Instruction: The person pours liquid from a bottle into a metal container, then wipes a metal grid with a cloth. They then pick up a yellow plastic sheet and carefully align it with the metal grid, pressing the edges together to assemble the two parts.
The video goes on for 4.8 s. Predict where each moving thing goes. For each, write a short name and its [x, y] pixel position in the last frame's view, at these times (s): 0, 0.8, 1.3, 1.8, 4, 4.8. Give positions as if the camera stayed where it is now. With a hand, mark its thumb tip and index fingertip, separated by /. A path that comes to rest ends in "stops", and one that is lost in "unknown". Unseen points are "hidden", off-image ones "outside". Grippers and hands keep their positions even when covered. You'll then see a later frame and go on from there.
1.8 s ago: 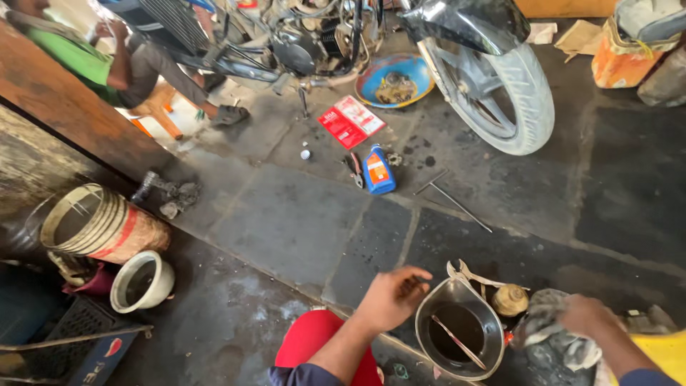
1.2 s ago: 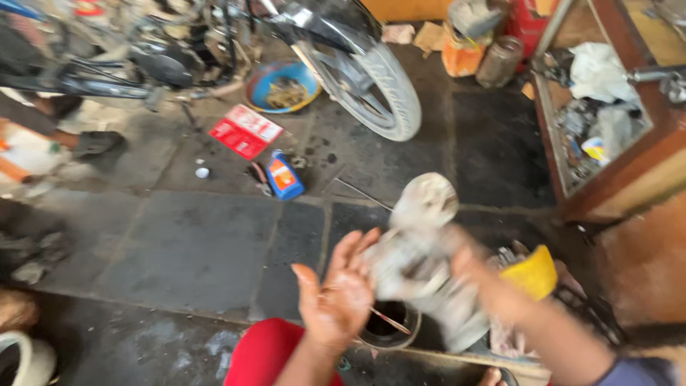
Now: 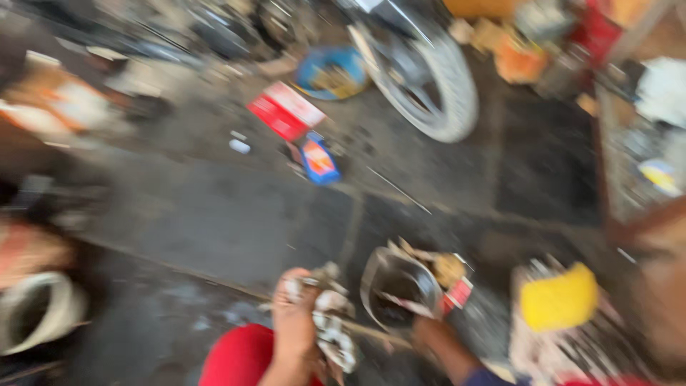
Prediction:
grey-white wiping rag: [330, 320] [333, 316] [399, 281] outside [496, 311] [496, 311]
steel container with spout: [400, 289] [373, 266] stops
black grid frame: hidden [605, 356] [605, 356] [605, 356] hidden outside
left hand: [318, 285]/[309, 274] [324, 308]/[317, 292] [348, 309]/[406, 294] outside unknown
right hand: [414, 328]/[420, 322] [371, 286]/[354, 278] [433, 254]/[414, 261] [360, 378]/[370, 385] outside outside

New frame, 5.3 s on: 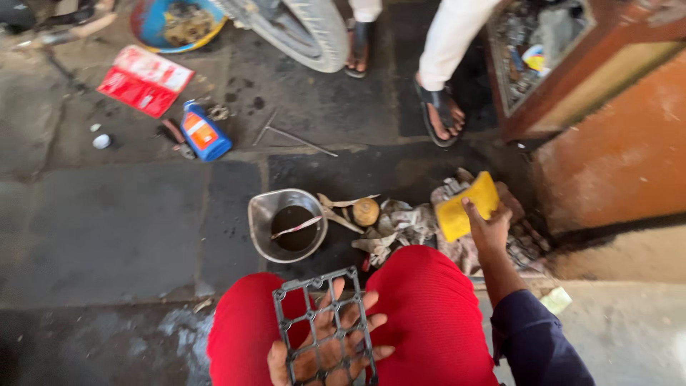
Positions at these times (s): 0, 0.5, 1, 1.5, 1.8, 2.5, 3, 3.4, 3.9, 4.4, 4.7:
grey-white wiping rag: [399, 227] [399, 227] [399, 227] [399, 227] [397, 248] [433, 339] outside [364, 251] [347, 334] outside [327, 311]
yellow perforated sheet: [466, 207] [471, 206] [516, 229] [503, 248] stops
black grid frame: [324, 332] [335, 322] [332, 327] [248, 337] [297, 364] [316, 366] [317, 301] outside [330, 372] [275, 305] [294, 353]
left hand: [275, 335]/[339, 286] [270, 330]/[335, 278] [251, 343]/[325, 286] [195, 356]/[259, 292] [244, 380]/[297, 320] outside/[297, 328] [200, 357]/[260, 263] [256, 362]/[323, 278] [309, 330]/[325, 266] [143, 303]/[232, 215] [218, 302]/[290, 243]
right hand: [465, 197]/[502, 194] [459, 192]/[503, 210] [523, 228]/[522, 219] [467, 224]/[455, 193] [408, 266]/[390, 217] [419, 321]/[385, 292] outside [373, 310]/[353, 284] [338, 355]/[327, 327] outside [349, 334]/[346, 314]

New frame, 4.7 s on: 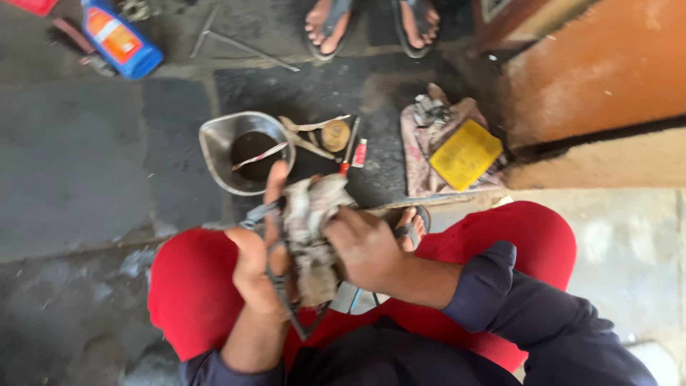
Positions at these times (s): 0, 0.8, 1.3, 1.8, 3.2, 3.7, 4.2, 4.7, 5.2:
grey-white wiping rag: [316, 231] [376, 155] stops
yellow perforated sheet: [466, 155] [477, 145] [499, 152] [323, 191] [334, 224] [335, 272] [343, 182] [324, 196] [327, 193]
black grid frame: [284, 268] [288, 250] [301, 274] [315, 243] [330, 282] hidden hidden hidden hidden
left hand: [229, 232]/[280, 171] [238, 222]/[278, 181] [221, 254]/[295, 191] [255, 220]/[295, 166] [266, 224]/[326, 172] [294, 201]/[363, 201] [297, 211]/[317, 193] [297, 212]/[292, 193] [296, 212]/[293, 192]
right hand: [337, 248]/[335, 231] [464, 142]/[505, 145] [489, 148]/[505, 142] [365, 242]/[360, 196] [345, 288]/[331, 236] [336, 232]/[331, 202] [391, 139]/[385, 133] [404, 147]/[396, 138] [378, 168]/[377, 141]

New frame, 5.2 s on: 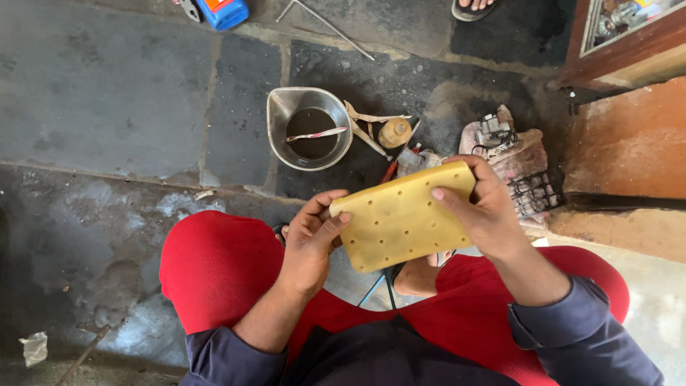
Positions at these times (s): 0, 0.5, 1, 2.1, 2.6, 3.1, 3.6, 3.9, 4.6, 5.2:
yellow perforated sheet: [405, 217] [386, 222] [393, 229] [395, 276] [403, 275] [391, 256] [402, 272] [400, 269] [421, 220] [475, 185]
black grid frame: hidden hidden [398, 186] hidden hidden [394, 230] hidden hidden hidden [451, 157]
black grid frame: [532, 195] [532, 195] [532, 195] [532, 195] [532, 195] [532, 195] [532, 195] [532, 195] [532, 195] [555, 189]
left hand: [347, 216]/[346, 194] [341, 212]/[344, 197] [361, 226]/[358, 204] [397, 259]/[396, 229] [377, 229]/[388, 224] [383, 243]/[382, 226] [392, 249]/[392, 231] [385, 235]/[388, 228] [416, 189]/[400, 170] [478, 167]/[466, 162]
right hand: [438, 193]/[444, 166] [429, 198]/[429, 174] [439, 193]/[431, 190] [405, 239]/[408, 215] [420, 234]/[413, 210] [413, 255]/[416, 242] [417, 241]/[418, 227] [423, 229]/[419, 205] [563, 193]/[560, 204] [568, 198]/[561, 200]

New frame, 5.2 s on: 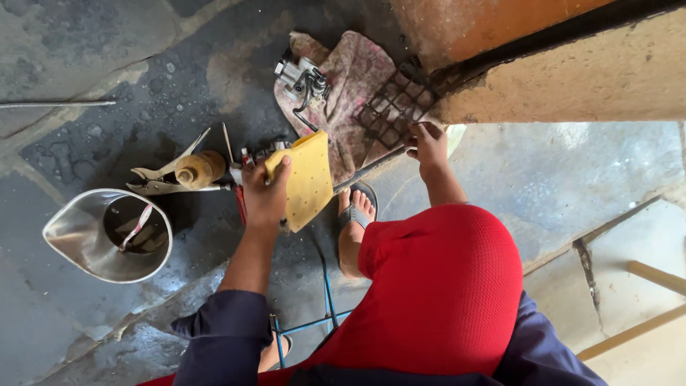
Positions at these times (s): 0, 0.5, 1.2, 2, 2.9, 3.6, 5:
yellow perforated sheet: [303, 180] [277, 241] outside outside outside outside outside
black grid frame: [270, 153] [268, 178] stops
black grid frame: [394, 109] [441, 99] [182, 346] [181, 375] [243, 358] [260, 377] [260, 359]
left hand: [287, 163]/[278, 160] [237, 224]/[243, 210] outside outside outside outside outside
right hand: [410, 113]/[407, 118] [466, 132]/[471, 127] outside outside outside outside outside

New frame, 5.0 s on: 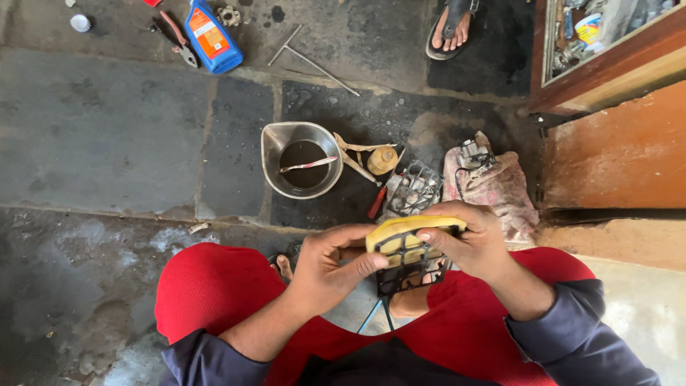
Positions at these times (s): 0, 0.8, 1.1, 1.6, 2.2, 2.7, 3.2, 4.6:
yellow perforated sheet: [413, 238] [406, 253] [411, 218] [406, 230] [407, 229] [419, 263] [413, 245] [409, 226]
black grid frame: [414, 261] [415, 275] hidden hidden hidden hidden [413, 263] hidden
left hand: [378, 259]/[381, 234] [398, 268]/[398, 236] [406, 287]/[414, 277] [410, 295]/[418, 284] [387, 273]/[407, 253] [397, 278]/[401, 261] [403, 273]/[398, 244] [404, 306]/[412, 294]
right hand: [424, 235]/[426, 216] [410, 262]/[408, 244] [421, 298]/[423, 275] [423, 309]/[429, 277] [424, 275]/[424, 257] [415, 269]/[418, 253] [424, 248]/[424, 223] [444, 282]/[439, 274]

